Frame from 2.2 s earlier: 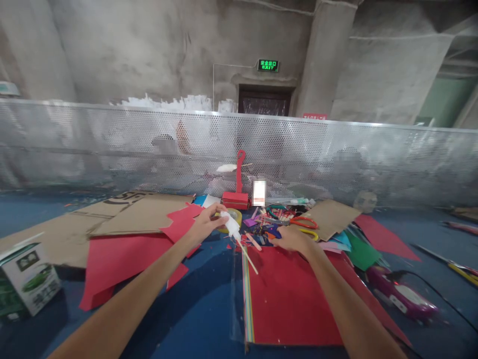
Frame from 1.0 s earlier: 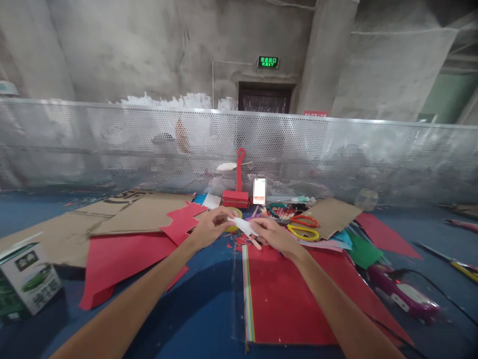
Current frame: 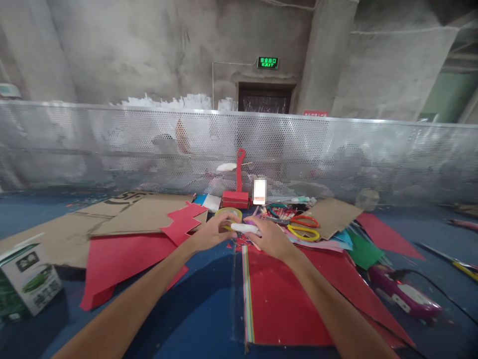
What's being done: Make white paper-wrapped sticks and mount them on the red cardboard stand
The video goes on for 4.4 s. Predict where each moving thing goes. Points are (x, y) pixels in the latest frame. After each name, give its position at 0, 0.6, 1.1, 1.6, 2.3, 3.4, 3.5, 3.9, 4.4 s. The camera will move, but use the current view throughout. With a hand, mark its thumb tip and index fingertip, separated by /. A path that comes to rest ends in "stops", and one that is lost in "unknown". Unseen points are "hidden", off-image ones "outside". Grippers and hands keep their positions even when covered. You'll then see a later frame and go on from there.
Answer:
white paper-wrapped wooden stick: (245, 228) (247, 229) (247, 229) (253, 225) hidden (258, 223) hidden hidden hidden
white tissue sheet: (211, 202) (211, 202) (216, 195) (224, 184) (246, 224) (239, 226) (241, 228) (244, 224) (237, 238)
left hand: (238, 236)/(239, 224) (210, 202)/(205, 200) unknown
right hand: (247, 233)/(243, 222) (252, 236)/(247, 229) (252, 235)/(247, 227) (259, 230)/(256, 225) (259, 230)/(249, 222) (255, 227)/(253, 222) (257, 227)/(254, 222) (260, 224)/(256, 221) (248, 234)/(249, 226)

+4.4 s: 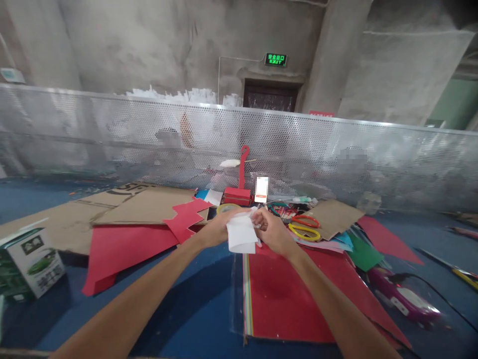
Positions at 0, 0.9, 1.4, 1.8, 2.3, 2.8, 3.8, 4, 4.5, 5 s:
white paper-wrapped wooden stick: hidden (254, 227) (253, 227) (250, 226) (249, 229) (248, 229) (249, 230) (248, 228) (249, 228) (235, 211)
left hand: (246, 230)/(252, 213) (240, 226)/(243, 215) (234, 224)/(252, 217) (236, 225)/(247, 222) (228, 228)/(249, 224) (234, 225)/(251, 220) (245, 230)/(252, 224) (247, 229)/(253, 223) (247, 231)/(255, 222) (225, 212)/(226, 210)
right hand: (250, 230)/(251, 222) (254, 230)/(249, 225) (258, 232)/(255, 218) (248, 236)/(242, 231) (255, 229)/(244, 215) (247, 228)/(241, 227) (246, 237)/(249, 229) (247, 235)/(245, 222) (249, 236)/(244, 221) (273, 222)/(279, 227)

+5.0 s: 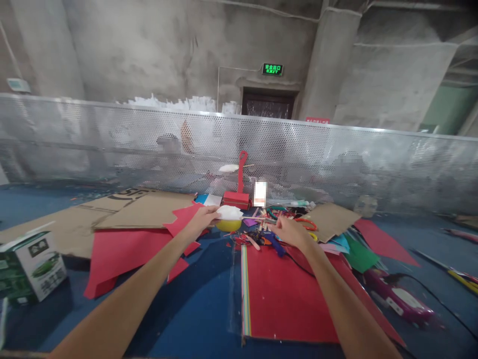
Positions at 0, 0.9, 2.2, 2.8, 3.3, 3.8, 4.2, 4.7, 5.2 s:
white paper-wrapped wooden stick: (234, 214) (230, 213) (242, 224) (242, 223) (242, 223) (241, 222) (242, 223) (239, 219) (237, 216)
blue hot glue gun: (272, 240) (275, 222) (258, 219) (259, 219) (260, 218) (264, 217) (264, 216) (263, 220) (263, 221)
left hand: (224, 215)/(225, 213) (220, 214)/(221, 209) (237, 221)/(239, 213) (237, 221)/(239, 213) (236, 220)/(239, 212) (234, 222)/(238, 213) (236, 221)/(239, 213) (234, 218)/(235, 213) (232, 218)/(232, 213)
right hand: (271, 225)/(277, 229) (270, 224)/(272, 227) (255, 224)/(261, 225) (256, 223)/(260, 224) (256, 223)/(262, 224) (260, 221)/(266, 223) (259, 222)/(261, 220) (258, 224)/(263, 225) (256, 226)/(261, 226)

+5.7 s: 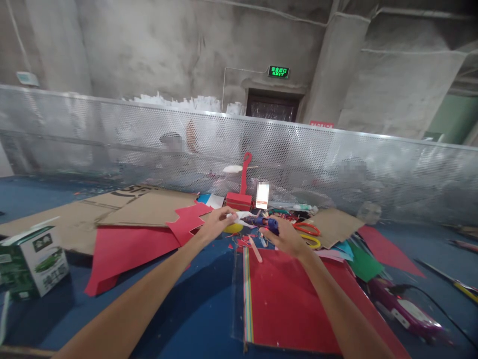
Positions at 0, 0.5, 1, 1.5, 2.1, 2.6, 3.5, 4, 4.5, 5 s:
blue hot glue gun: (267, 223) (269, 220) (284, 211) (290, 210) (295, 207) (294, 207) (266, 218) (267, 217) (273, 218) (271, 218)
right hand: (261, 228)/(264, 228) (263, 225)/(266, 226) (272, 216)/(271, 219) (272, 217)/(274, 217) (274, 215)/(280, 214) (274, 214)/(279, 213) (259, 223)/(260, 228) stops

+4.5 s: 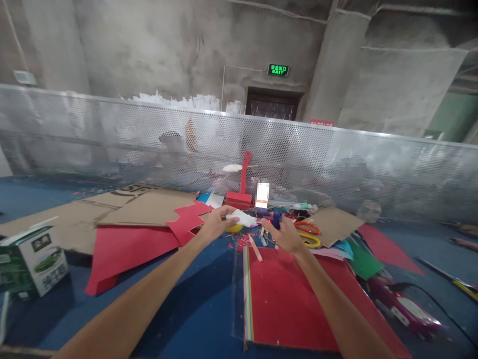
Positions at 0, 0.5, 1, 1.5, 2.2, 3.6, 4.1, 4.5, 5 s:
blue hot glue gun: (273, 217) (270, 217) (269, 216) (273, 216) (277, 211) (271, 232) (277, 228) (273, 234) (275, 238)
left hand: (240, 218)/(239, 214) (240, 220)/(240, 216) (241, 220)/(241, 216) (239, 218)/(239, 215) (238, 214)/(238, 212) (230, 207)/(228, 209) (230, 212)/(229, 208) (234, 214)/(235, 210) (240, 220)/(241, 215)
right hand: (263, 220)/(261, 223) (261, 221)/(260, 224) (261, 221)/(261, 225) (263, 219)/(266, 230) (270, 214)/(269, 225) (269, 246)/(270, 236) (274, 237)/(279, 240) (272, 239)/(276, 242) (276, 214)/(275, 215)

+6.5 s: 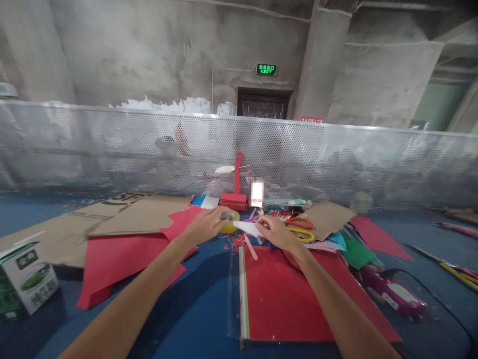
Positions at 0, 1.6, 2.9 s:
white tissue sheet: (210, 202) (212, 200) (187, 170)
left hand: (227, 221)/(230, 213) (208, 202)/(207, 200) (195, 167)/(189, 166)

